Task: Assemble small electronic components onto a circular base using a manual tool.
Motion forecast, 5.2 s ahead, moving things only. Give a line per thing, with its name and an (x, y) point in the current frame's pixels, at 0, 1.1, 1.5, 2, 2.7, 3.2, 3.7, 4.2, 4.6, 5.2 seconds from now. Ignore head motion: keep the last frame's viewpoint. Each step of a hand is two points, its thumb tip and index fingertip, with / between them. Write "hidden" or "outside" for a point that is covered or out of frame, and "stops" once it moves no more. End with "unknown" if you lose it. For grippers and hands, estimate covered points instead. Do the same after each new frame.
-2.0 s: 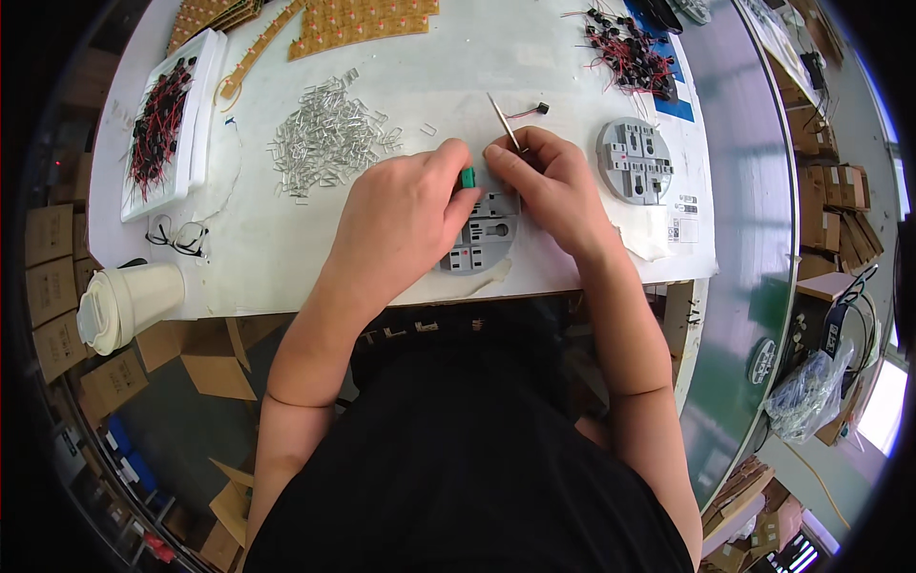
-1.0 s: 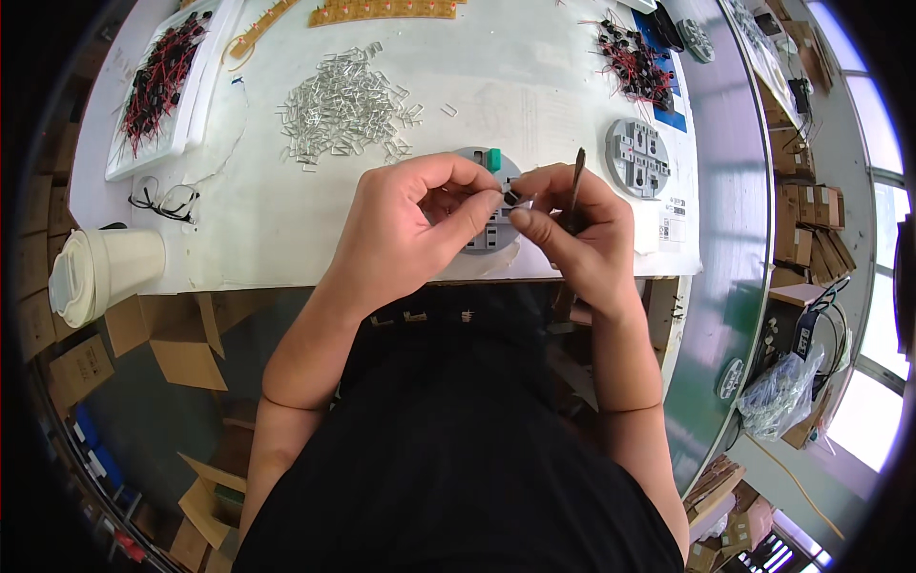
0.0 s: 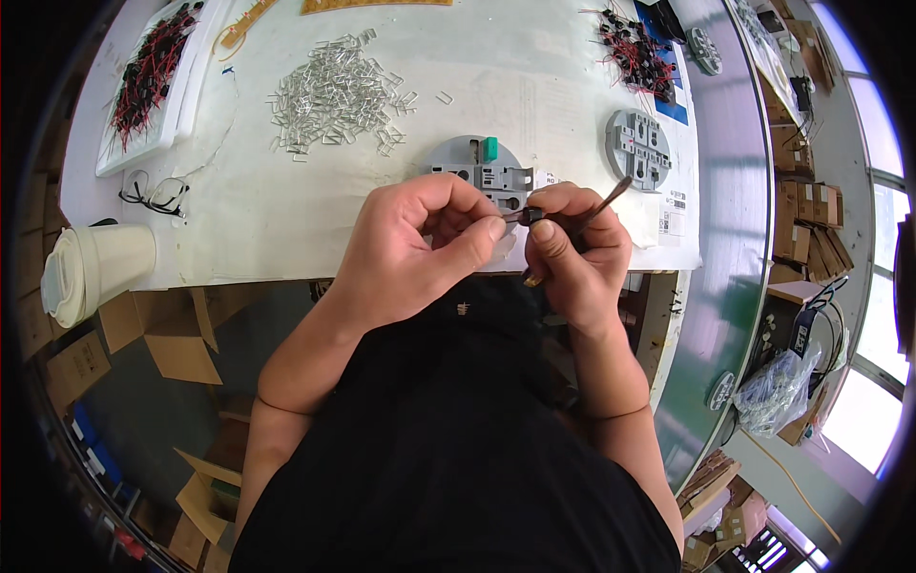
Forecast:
metal tweezers: (590, 216) (563, 247) (511, 198) (511, 195) (605, 188) (613, 205) (532, 186) (492, 198) (486, 197) (474, 191)
gray circular base: (477, 185) (477, 185) (477, 185) (477, 185) (471, 192) (483, 187) (487, 178) (496, 183) stops
small green component: (490, 148) (490, 148) (490, 148) (490, 148) (495, 149) (502, 151) (519, 197) hidden hidden hidden
black buzzer with wires: (531, 216) (516, 224) hidden hidden (515, 204) (524, 204) hidden hidden hidden hidden
left hand: (495, 227)/(489, 227) (486, 229)/(479, 230) (476, 213)/(465, 211) (474, 216)/(465, 203) (477, 244)/(490, 134) (487, 230)/(507, 128) (468, 246)/(458, 119) (478, 250)/(473, 133) stops
right hand: (532, 233)/(533, 204) (521, 232)/(525, 210) (533, 217)/(523, 202) (524, 216)/(514, 202) (633, 152)/(572, 183) (690, 212)/(593, 213) (529, 184)/(551, 205) (499, 201)/(532, 210) stops

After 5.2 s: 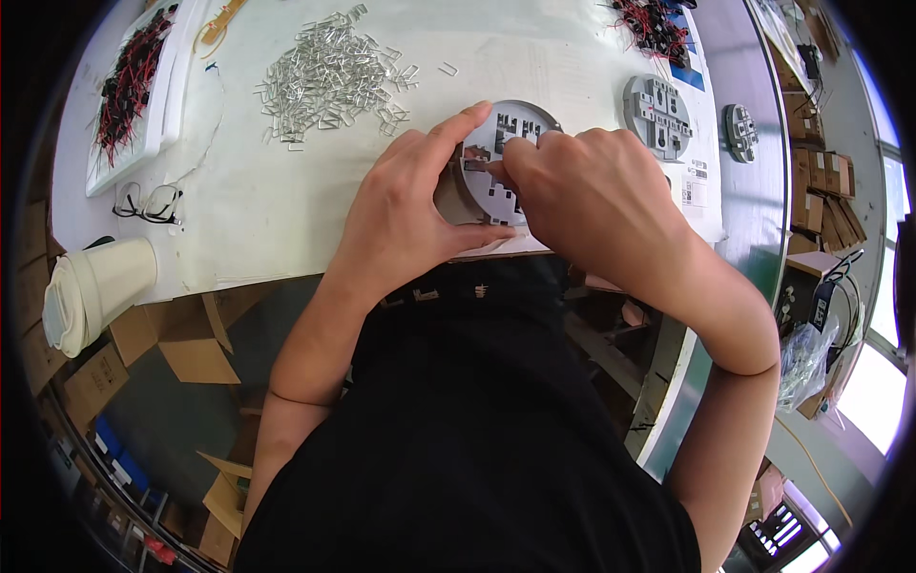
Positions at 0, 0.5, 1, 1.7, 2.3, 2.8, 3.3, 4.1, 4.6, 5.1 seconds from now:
metal tweezers: (490, 168) (498, 171) (501, 168) hidden hidden hidden (464, 29) (517, 71) (520, 79) (528, 75)
gray circular base: (512, 162) (517, 166) (515, 162) (830, 142) (792, 238) stops
gray circular base: (739, 133) (739, 133) (739, 133) (739, 133) (766, 200) (460, 143) (468, 157) (474, 161) stops
small green component: hidden hidden hidden (442, 138) (414, 100) hidden hidden (456, 145) (455, 142) (434, 136)
left hand: (501, 231)/(489, 105) (501, 234)/(494, 110) (500, 231)/(491, 105) (455, 142)/(458, 121) (421, 125)/(417, 90) (454, 202)/(442, 125) (458, 211)/(449, 121) (468, 214)/(461, 127) (466, 213)/(461, 122) (458, 185)/(447, 113)
right hand: (521, 175)/(551, 183) (520, 179)/(549, 186) (521, 178)/(553, 184) (772, 113)/(776, 112) (741, 213)/(747, 217) (531, 128)/(518, 112) (468, 67)/(474, 58) (504, 116)/(515, 90) (498, 116)/(523, 119) (502, 107)/(508, 115)

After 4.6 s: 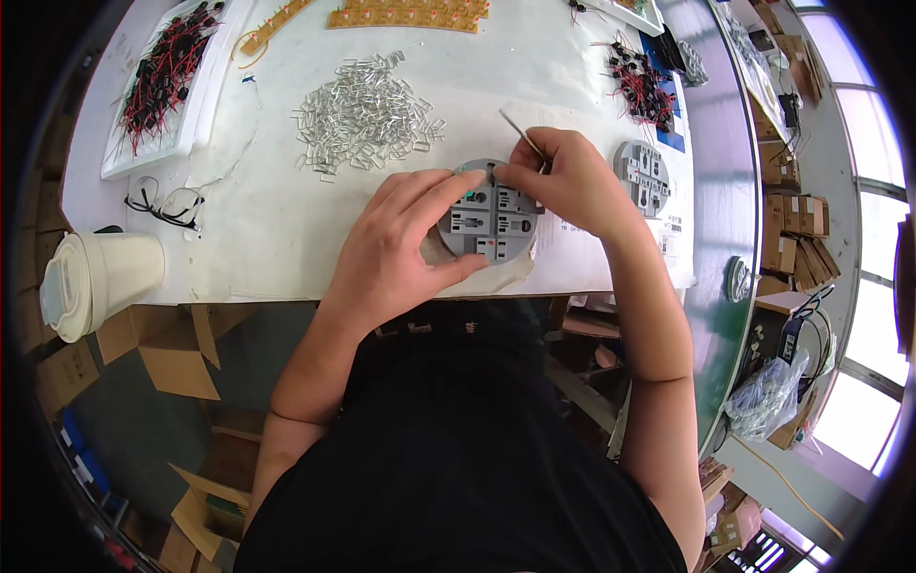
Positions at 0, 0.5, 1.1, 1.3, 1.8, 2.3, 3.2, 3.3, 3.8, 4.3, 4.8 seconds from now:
metal tweezers: (527, 140) (533, 136) (527, 134) (523, 137) (524, 134) (525, 128) (597, 112) (589, 119) (595, 152) (600, 199) (553, 213)
small green component: (469, 193) (454, 187) (464, 168) (464, 167) (469, 167) (500, 177) (514, 174) stops
black buzzer with wires: hidden hidden hidden hidden hidden hidden (566, 117) (550, 120) (502, 175) (534, 213) (535, 227)
left hand: (471, 257)/(477, 177) (469, 231)/(468, 168) (461, 184)/(464, 152) (459, 183)/(464, 152) (470, 184)/(470, 156) (498, 189)/(503, 161) (507, 178)/(512, 136) (509, 175)/(511, 136) (495, 195)/(494, 169) (503, 234)/(504, 212) (488, 229)/(485, 221)
right hand: (505, 172)/(525, 175) (509, 164)/(511, 171) (500, 173)/(506, 176) (501, 174)/(504, 177) (501, 172)/(501, 174) (511, 151)/(506, 166) (578, 133)/(583, 133) (560, 143)/(565, 142) (526, 208)/(538, 189) (526, 229)/(534, 207) (541, 238)/(545, 217)

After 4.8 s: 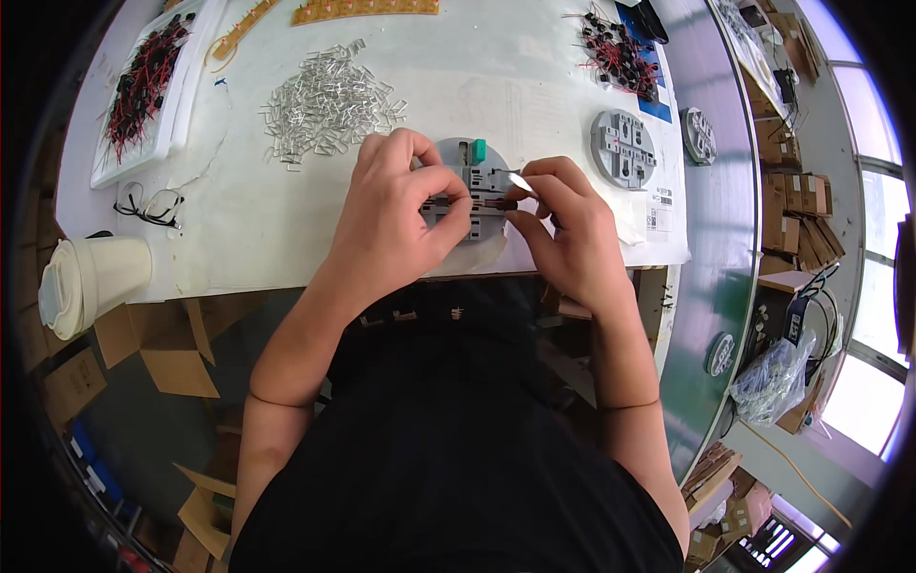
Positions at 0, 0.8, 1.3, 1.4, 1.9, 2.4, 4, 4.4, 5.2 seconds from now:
metal tweezers: (527, 188) (492, 206) (499, 219) (500, 219) (508, 222) (510, 222) (500, 200) (496, 206) (481, 206)
gray circular base: (467, 189) (458, 193) (468, 190) (466, 189) (466, 187) (467, 188) (490, 183) (495, 191) (499, 195)
small green component: (478, 149) (472, 151) (481, 146) (478, 147) (478, 145) (479, 144) (523, 174) hidden hidden
left hand: (458, 207)/(455, 200) (455, 242)/(453, 161) (464, 239)/(459, 159) (465, 239)/(459, 161) (469, 237)/(460, 159) (469, 240)/(468, 160) (484, 250)/(462, 134) (476, 253)/(482, 138) (475, 253)/(486, 138)
right hand: (516, 215)/(517, 193) (507, 214)/(502, 202) (518, 218)/(506, 204) (517, 223)/(503, 209) (518, 212)/(508, 194) (517, 211)/(508, 198) (510, 201)/(547, 212) (509, 206)/(548, 217) (491, 210)/(527, 220)

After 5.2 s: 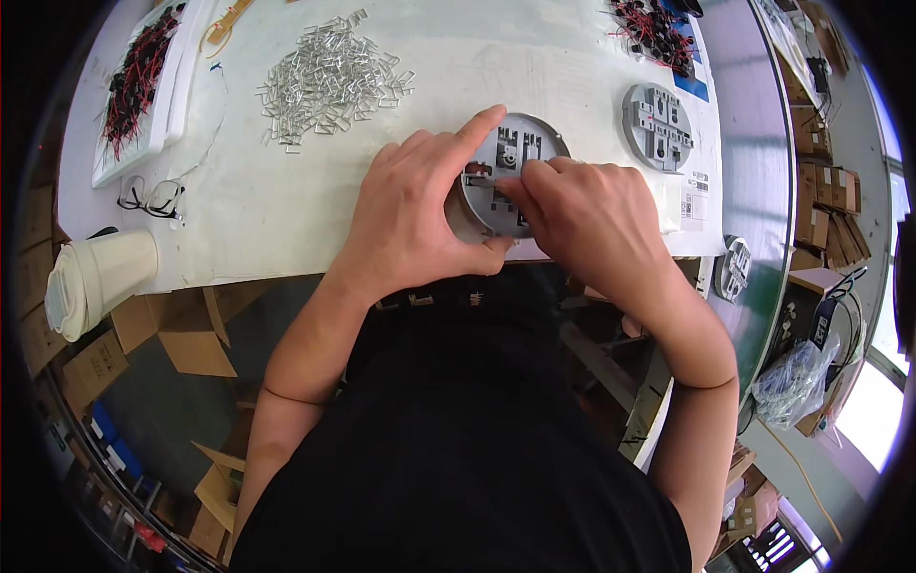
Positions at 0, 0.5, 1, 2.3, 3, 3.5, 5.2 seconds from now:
metal tweezers: (498, 185) (489, 184) (542, 176) (741, 337) (434, 81) (434, 62) (520, 77)
gray circular base: (515, 175) (511, 178) (515, 170) (781, 246) stops
gray circular base: (733, 268) (733, 268) (733, 268) (729, 311) (449, 193) (447, 191) hidden
small green component: hidden hidden hidden (465, 160) (377, 112) (403, 141) hidden
left hand: (492, 236)/(502, 111) (491, 238)/(500, 114) (483, 227)/(487, 112) (466, 191)/(481, 164) (445, 187)/(389, 94) (437, 224)/(428, 146) unknown
right hand: (509, 190)/(549, 201) (512, 192)/(555, 205) (528, 205)/(545, 189) (728, 331)/(722, 330) (438, 85)/(426, 71) (424, 80)/(417, 71) (492, 114)/(515, 114)

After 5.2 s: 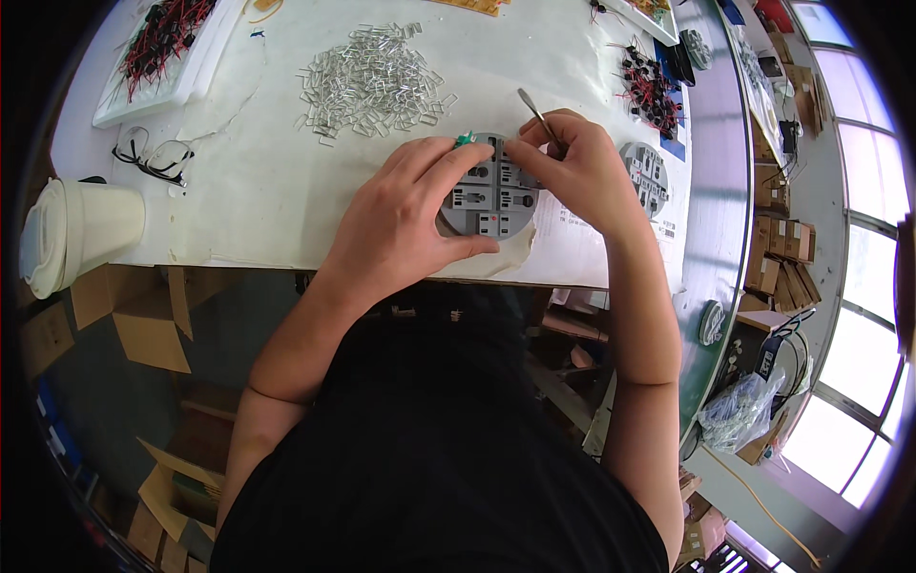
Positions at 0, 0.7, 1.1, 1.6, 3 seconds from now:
metal tweezers: (541, 120) (538, 111) (532, 116) (551, 109) (628, 167)
gray circular base: hidden (490, 188) (490, 189) (516, 184) (516, 184)
small green component: hidden (468, 138) (466, 136) (459, 134) (545, 142)
right hand: (512, 148)/(528, 152) (514, 142)/(520, 146) (509, 147)/(516, 152) (526, 124)/(518, 137) (577, 183)/(588, 164)

